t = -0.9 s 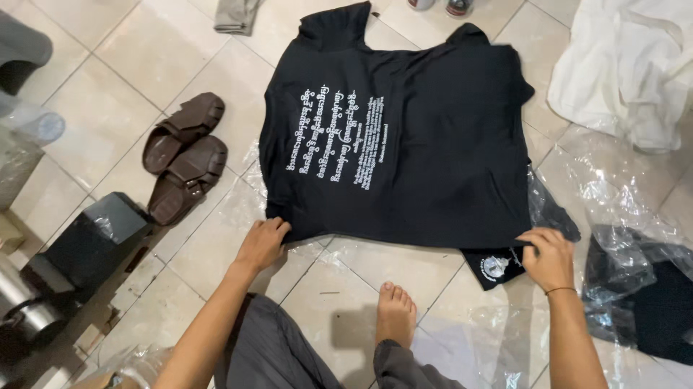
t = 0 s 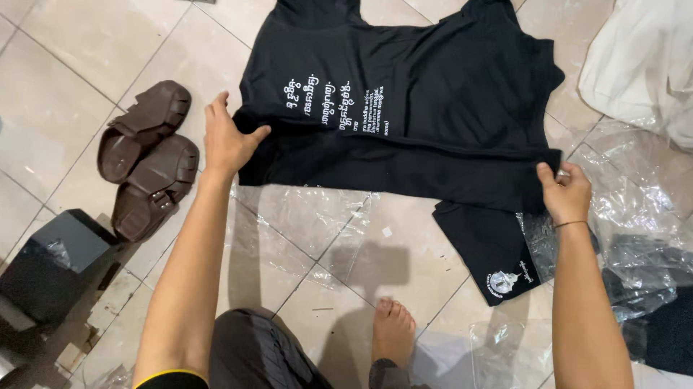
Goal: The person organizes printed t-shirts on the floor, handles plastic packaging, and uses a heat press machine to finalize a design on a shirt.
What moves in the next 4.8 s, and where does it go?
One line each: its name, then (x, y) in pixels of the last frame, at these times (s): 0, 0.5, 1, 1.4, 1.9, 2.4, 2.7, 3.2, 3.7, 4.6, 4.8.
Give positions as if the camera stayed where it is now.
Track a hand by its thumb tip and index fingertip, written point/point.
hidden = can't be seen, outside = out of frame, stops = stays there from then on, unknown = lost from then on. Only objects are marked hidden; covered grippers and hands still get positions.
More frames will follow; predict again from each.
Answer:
black t-shirt with white script print: (395, 113) (395, 114) (408, 137) (408, 165) (413, 164) (406, 164) stops
left hand: (266, 129)/(229, 100) (258, 181)/(245, 189) (241, 205)/(235, 213) (266, 203)/(258, 186) (284, 163)/(279, 158) (307, 201)/(302, 203) (287, 207)/(271, 205) (290, 217)/(280, 210) (284, 206)/(275, 213) (279, 238)/(279, 232) (276, 240)/(277, 238)
right hand: (545, 167)/(555, 169) (550, 205)/(557, 204) (584, 226)/(589, 226) (510, 217)/(513, 203) (528, 213)/(531, 206) (390, 197)/(392, 197) (330, 204)/(335, 207) (320, 204)/(326, 210) (344, 218)/(341, 207) (345, 233)/(345, 229) (345, 229)/(347, 228)

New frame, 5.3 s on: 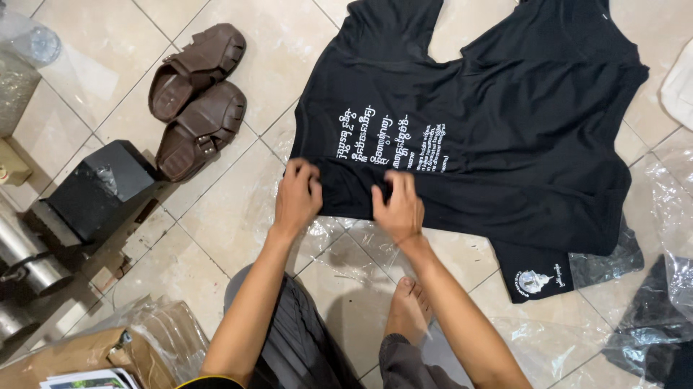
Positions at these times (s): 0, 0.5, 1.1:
left hand: (315, 182)/(316, 176) (326, 133)/(324, 121) (365, 48)/(356, 41)
right hand: (375, 191)/(386, 179) (459, 128)/(458, 116) (580, 106)/(584, 91)

